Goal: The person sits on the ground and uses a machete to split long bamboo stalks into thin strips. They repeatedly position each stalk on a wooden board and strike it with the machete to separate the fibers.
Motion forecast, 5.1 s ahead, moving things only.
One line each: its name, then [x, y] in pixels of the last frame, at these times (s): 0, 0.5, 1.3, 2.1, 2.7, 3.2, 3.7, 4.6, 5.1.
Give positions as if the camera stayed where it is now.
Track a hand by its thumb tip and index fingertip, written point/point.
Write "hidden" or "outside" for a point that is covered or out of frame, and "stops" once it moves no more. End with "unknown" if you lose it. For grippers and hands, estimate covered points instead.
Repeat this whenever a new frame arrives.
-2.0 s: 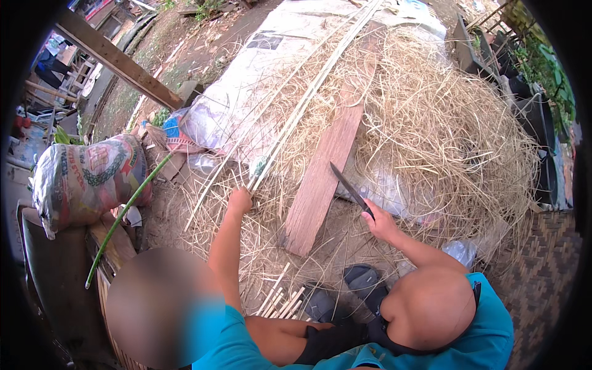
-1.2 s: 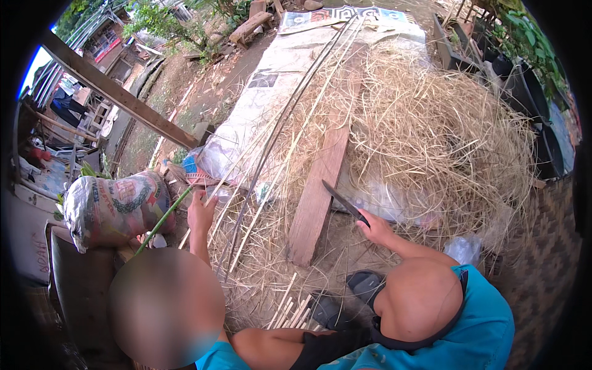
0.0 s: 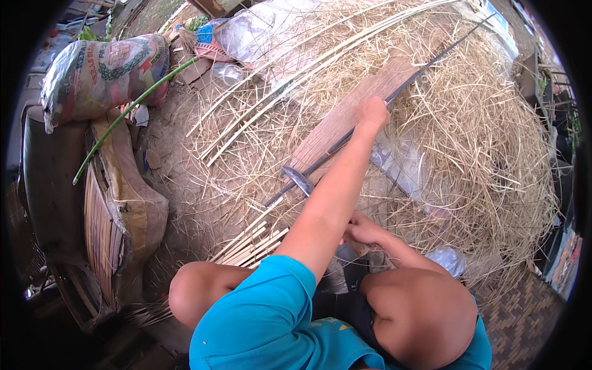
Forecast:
machete with black handle: [307, 188] [345, 148] [344, 134] [319, 168] [341, 140] [357, 166] [347, 151] [452, 119] [393, 113]
long bamboo strip: [393, 95] [389, 93] [383, 96] [377, 99] [381, 94] [377, 107] [378, 105] [385, 107] [369, 102]
left hand: [385, 104]/[380, 104] [382, 100]/[381, 96] [386, 96]/[382, 99] [387, 94]/[381, 98] [391, 94]/[384, 99] [363, 106]/[350, 102] [276, 199]/[276, 206] [275, 197]/[270, 201] [283, 189]/[277, 199]
right hand: [334, 225]/[330, 223] [343, 206]/[341, 206] [341, 188]/[340, 173] [321, 229]/[315, 212] [347, 189]/[342, 186] [353, 196]/[359, 182] [362, 170]/[368, 156] [444, 132]/[447, 132] [396, 138]/[400, 136]

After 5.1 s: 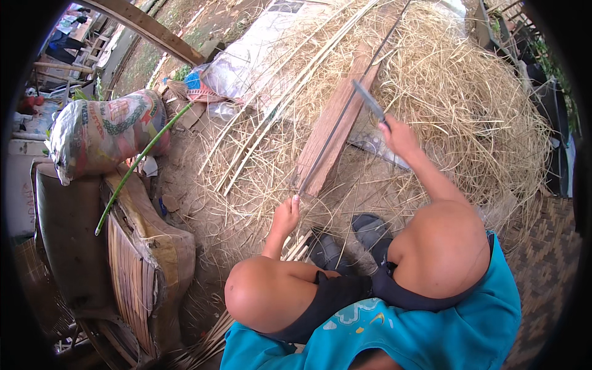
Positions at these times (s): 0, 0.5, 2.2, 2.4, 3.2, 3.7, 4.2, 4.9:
machete with black handle: [372, 105] [351, 128] [328, 166] [394, 89] [338, 143] [311, 193] [321, 172] [315, 181]
long bamboo strip: [350, 102] [360, 93] [345, 116] [352, 107] [351, 110] [339, 113] stops
left hand: [297, 197]/[295, 209] [296, 202]/[295, 213] [291, 215]/[285, 221] [286, 222]/[283, 228] [287, 211]/[287, 221] [288, 207]/[284, 213] [289, 207]/[288, 219] [293, 210]/[287, 216]
right hand: [381, 124]/[385, 122] [364, 147]/[366, 138] [366, 161]/[367, 151] [400, 110]/[405, 113] [365, 144]/[365, 135] [344, 169]/[344, 155] [352, 166]/[351, 155] [342, 186]/[340, 171]

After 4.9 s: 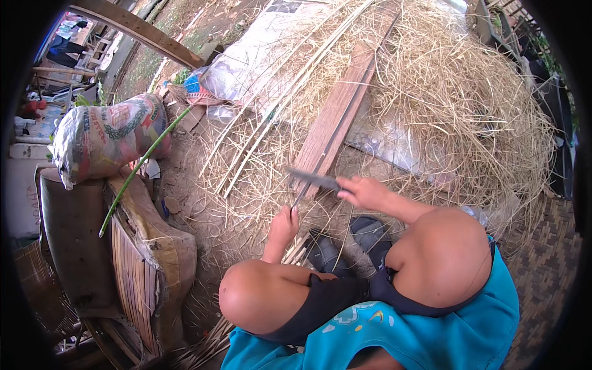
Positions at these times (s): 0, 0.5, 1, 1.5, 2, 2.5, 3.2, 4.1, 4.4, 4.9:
machete with black handle: [318, 180] [318, 180] [335, 149] [375, 104] [376, 99] [407, 76] [373, 113] [348, 143] [359, 117] [315, 197]
long bamboo strip: [344, 113] [351, 105] [348, 110] [329, 158] [331, 159] [313, 178] [318, 163] [318, 168] [300, 201] [301, 195]
left hand: [296, 208]/[289, 214] [293, 209]/[292, 220] [298, 192]/[300, 199] [279, 231]/[280, 238] [274, 230]/[272, 237] [260, 251]/[258, 259] [297, 204]/[295, 213] [301, 208]/[299, 218] [286, 235]/[285, 246] [296, 215]/[290, 220]
right hand: [345, 185]/[344, 170] [355, 165]/[356, 154] [364, 147]/[365, 136] [387, 124]/[388, 114] [388, 117]/[392, 116] [415, 92]/[419, 91] [386, 131]/[390, 127] [367, 157]/[369, 145] [377, 131]/[380, 125] [343, 208]/[338, 193]

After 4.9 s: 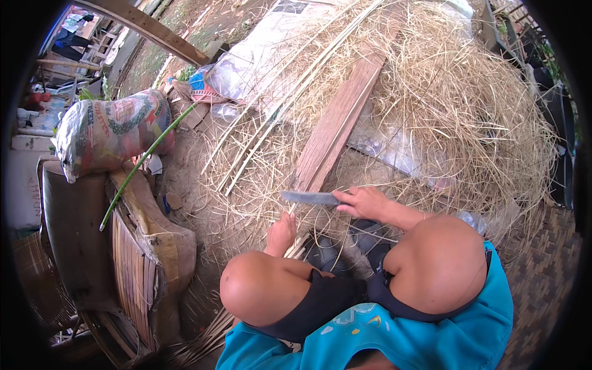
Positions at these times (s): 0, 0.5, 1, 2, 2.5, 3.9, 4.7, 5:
machete with black handle: [314, 198] [311, 199] [346, 142] [388, 98] [390, 98] [327, 175] [391, 111] [379, 151]
long bamboo strip: [301, 196] [299, 202] [291, 214] [278, 230] [291, 216] [300, 201] [289, 233] [286, 230]
left hand: [294, 215]/[288, 220] [297, 213]/[293, 224] [285, 221]/[282, 236] [271, 232]/[271, 244] [292, 219]/[289, 229] [300, 202]/[295, 210] [271, 245]/[272, 256] [267, 255]/[268, 263]
right hand: [342, 210]/[337, 195] [357, 161]/[359, 148] [362, 166]/[364, 155] [397, 114]/[399, 114] [393, 121]/[398, 122] [351, 191]/[348, 177] [400, 131]/[403, 123] [387, 172]/[390, 162]

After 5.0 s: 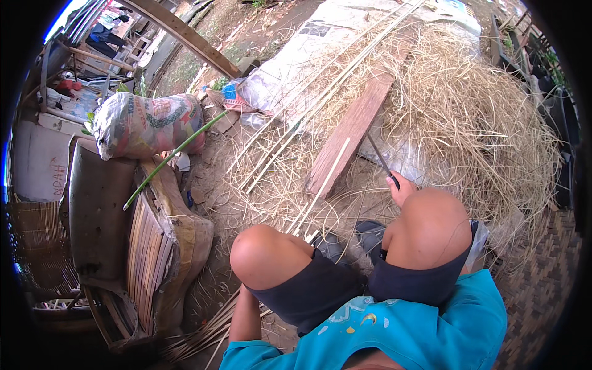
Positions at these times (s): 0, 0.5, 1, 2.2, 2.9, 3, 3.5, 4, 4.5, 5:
machete with black handle: [382, 160] [390, 160] [360, 173] stops
long bamboo strip: [314, 102] [314, 102] [314, 102] [324, 76] [338, 82] [337, 83] [333, 93] [320, 109] [322, 90] [321, 67]
left hand: [277, 252]/[277, 261] [254, 288]/[250, 292] [231, 193]/[227, 190] [264, 144]/[257, 145] [274, 175]/[273, 183] [276, 176]/[275, 183] [279, 181]/[277, 188] [280, 183]/[276, 192] [270, 175]/[260, 177] [252, 160]/[251, 165]
right hand: [388, 179]/[392, 171] [393, 189]/[398, 179] [375, 192]/[378, 178] stops

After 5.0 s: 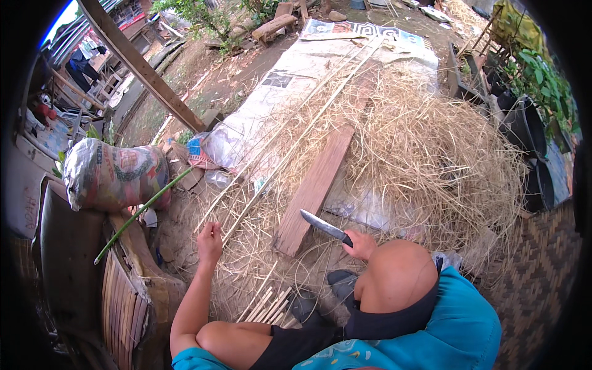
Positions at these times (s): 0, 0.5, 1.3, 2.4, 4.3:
machete with black handle: [327, 228] [327, 228] [328, 225] [364, 164] [338, 217]
long bamboo strip: [282, 129] [292, 138] [275, 172] [260, 221] [280, 136]
thin bamboo sliver: hidden hidden hidden [132, 327] [266, 107]
left hand: [218, 224]/[217, 228] [223, 229]/[214, 242] [232, 230]/[219, 241] [175, 348]/[193, 358] [222, 193]/[211, 196]
right hand: [345, 245]/[346, 232] [344, 245]/[345, 231] [342, 243]/[345, 227] [362, 188]/[369, 186] [352, 236]/[355, 222]

